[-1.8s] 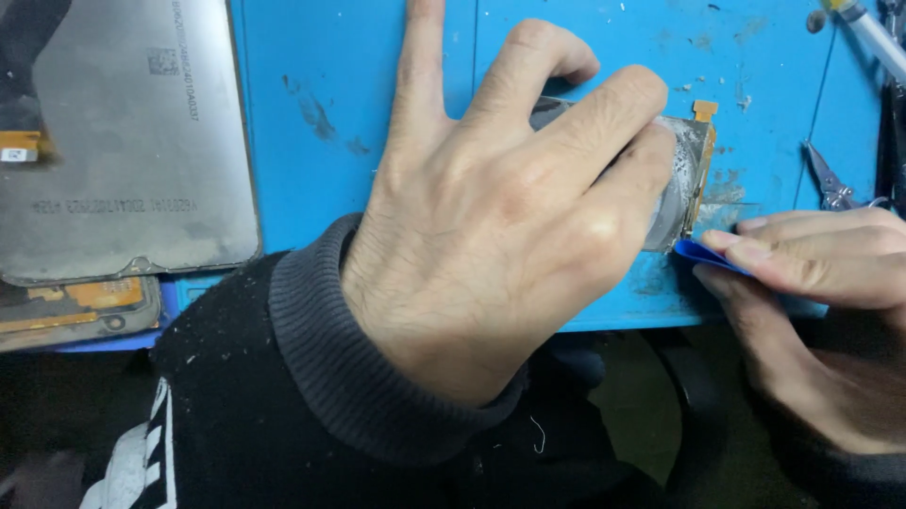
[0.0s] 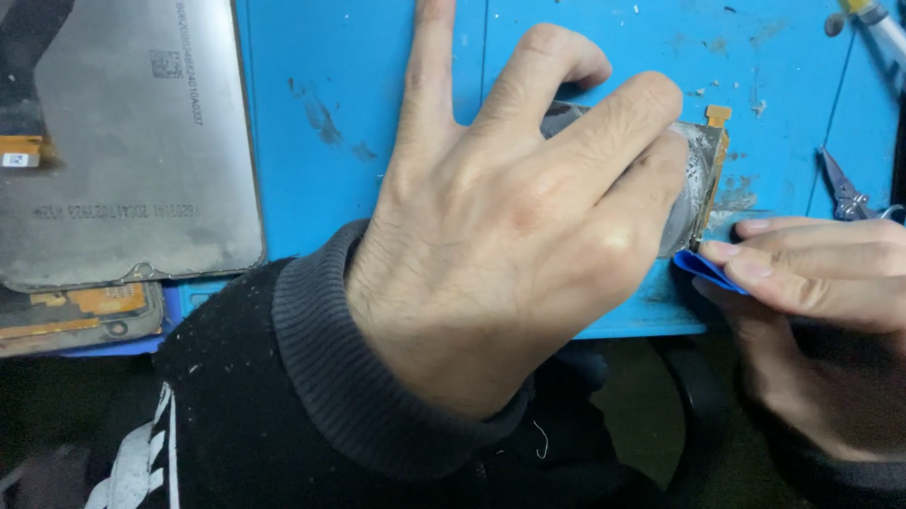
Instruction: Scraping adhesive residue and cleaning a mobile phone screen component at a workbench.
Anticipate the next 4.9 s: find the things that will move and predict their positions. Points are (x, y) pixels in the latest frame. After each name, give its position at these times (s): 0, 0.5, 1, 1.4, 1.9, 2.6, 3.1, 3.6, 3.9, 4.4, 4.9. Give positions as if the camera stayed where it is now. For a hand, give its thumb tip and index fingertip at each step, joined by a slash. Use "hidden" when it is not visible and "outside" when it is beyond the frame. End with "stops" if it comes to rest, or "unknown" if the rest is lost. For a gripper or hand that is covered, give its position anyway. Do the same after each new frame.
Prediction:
folded blue plastic sheet: (706, 270) (712, 269) (711, 273) (710, 272) (707, 271) (696, 270) (702, 272) (694, 275) (694, 280) (689, 281) (709, 277)
right hand: (713, 275)/(767, 269) (708, 272)/(745, 264) (714, 277)/(762, 273) (708, 275)/(752, 266) (720, 281)/(773, 271) (714, 282)/(760, 275) (723, 281)/(766, 274) (720, 287)/(759, 273) (721, 289)/(758, 278) (718, 288)/(744, 275) (721, 284)/(765, 272)

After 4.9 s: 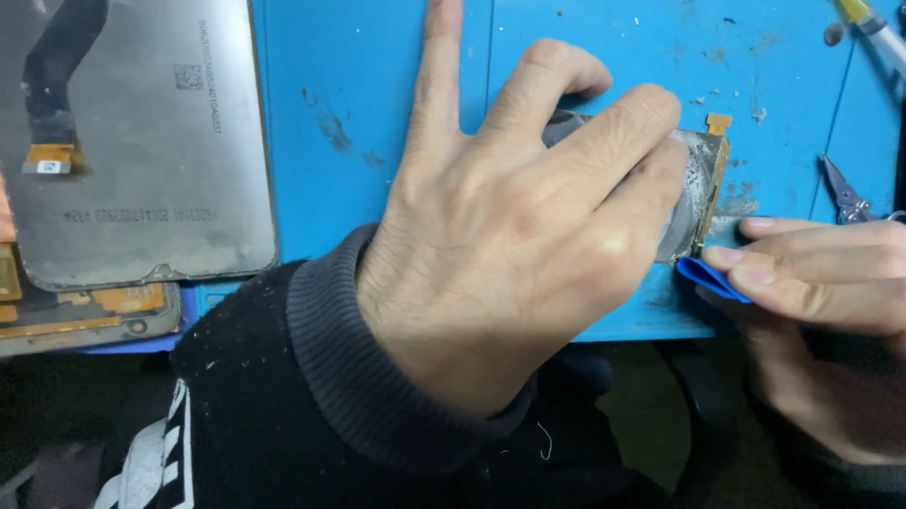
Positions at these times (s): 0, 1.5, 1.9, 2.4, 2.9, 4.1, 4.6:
folded blue plastic sheet: (711, 279) (733, 271) (720, 260) (729, 263) (732, 263) (722, 259) (717, 274)
right hand: (723, 286)/(766, 274) (717, 235)/(711, 222) (708, 262)/(731, 249) (704, 231)/(697, 217) (660, 178)/(641, 183) (727, 274)/(729, 248) (700, 251)/(697, 233)

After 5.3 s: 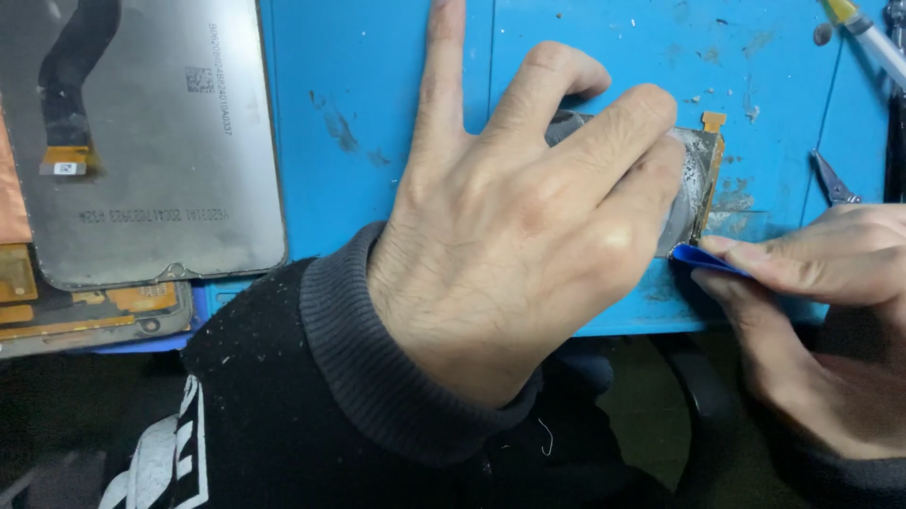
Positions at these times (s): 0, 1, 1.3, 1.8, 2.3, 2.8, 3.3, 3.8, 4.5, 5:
folded blue plastic sheet: (708, 260) (724, 264) (719, 262) (715, 266) (703, 258) (700, 259) (704, 266) (709, 269) (704, 277) (694, 279)
right hand: (704, 275)/(736, 259) (702, 270)/(743, 252) (697, 242)/(704, 231) (711, 278)/(727, 257) (709, 278)/(739, 259) (711, 268)/(742, 259) (707, 270)/(745, 259) (709, 276)/(743, 262) (737, 291)/(748, 271) (747, 297)/(745, 277)

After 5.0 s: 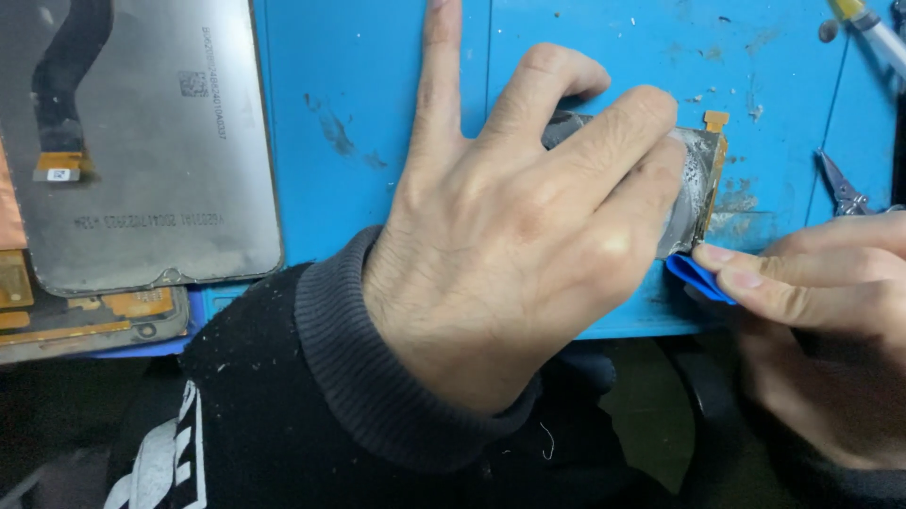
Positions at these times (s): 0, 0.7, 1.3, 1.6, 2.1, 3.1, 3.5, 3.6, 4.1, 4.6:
folded blue plastic sheet: (698, 279) (702, 277) (702, 272) (703, 269) (709, 272) (720, 270) (725, 260) (732, 270) stops
right hand: (752, 296)/(750, 277) (734, 286)/(749, 283) (711, 269)/(755, 283) (707, 269)/(755, 282) (706, 273)/(762, 276) (714, 284)/(755, 258) (714, 277)/(772, 258) (719, 282)/(768, 268) (727, 287)/(750, 278) (721, 281)/(800, 270)

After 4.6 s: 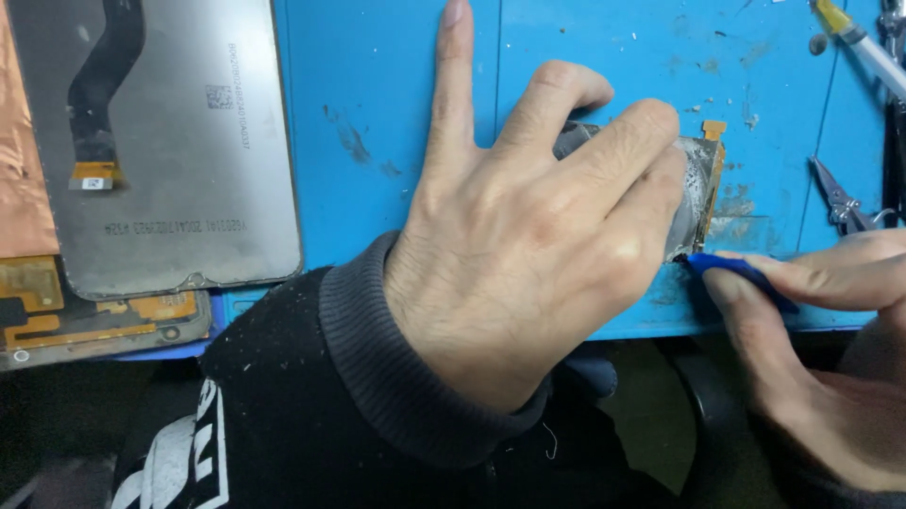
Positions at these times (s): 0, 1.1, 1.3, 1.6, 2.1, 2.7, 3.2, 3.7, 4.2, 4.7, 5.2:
left hand: (646, 167)/(654, 156) (637, 163)/(657, 135) (642, 156)/(657, 131) (644, 152)/(654, 133) (639, 153)/(647, 134) (638, 153)/(646, 135) (641, 151)/(649, 130) (640, 155)/(648, 128) (637, 157)/(649, 138) (635, 159)/(651, 140) (632, 158)/(642, 145)
right hand: (722, 280)/(798, 269) (720, 279)/(789, 292) (719, 269)/(784, 286) (717, 285)/(785, 296) (713, 279)/(786, 291) (724, 279)/(805, 294) (727, 287)/(808, 300) (718, 273)/(797, 294) (723, 279)/(807, 295) (720, 284)/(800, 299) (730, 286)/(802, 290)

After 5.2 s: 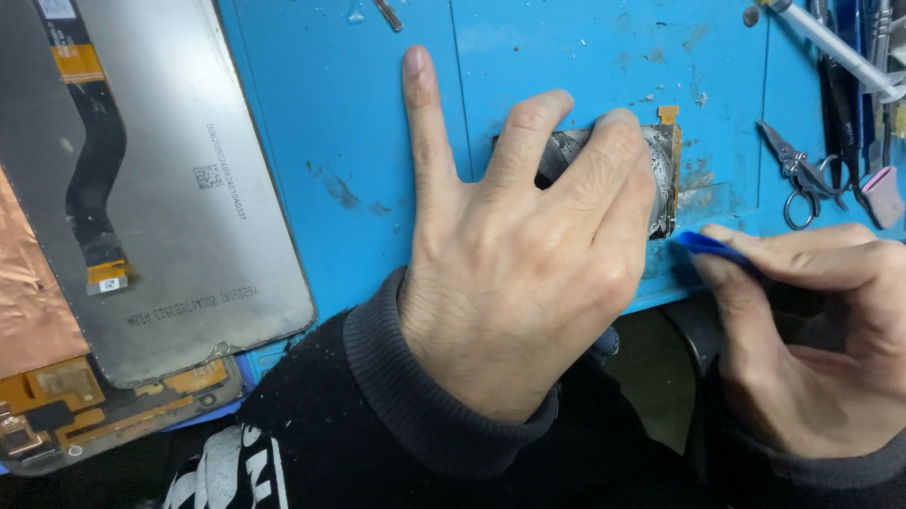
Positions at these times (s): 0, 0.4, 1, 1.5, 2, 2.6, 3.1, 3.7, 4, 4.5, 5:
folded blue plastic sheet: (712, 247) (701, 245) (707, 248) (702, 246) (702, 239) (700, 241) (702, 230) (705, 242) (705, 239) (702, 230) (706, 239)
right hand: (708, 257)/(770, 257) (695, 255)/(755, 266) (695, 257)/(762, 264) (692, 256)/(754, 265) (692, 254)/(759, 259) (688, 253)/(754, 260) (690, 248)/(757, 252) (695, 254)/(759, 253) (694, 249)/(752, 254) (693, 241)/(750, 248) (695, 250)/(757, 252)

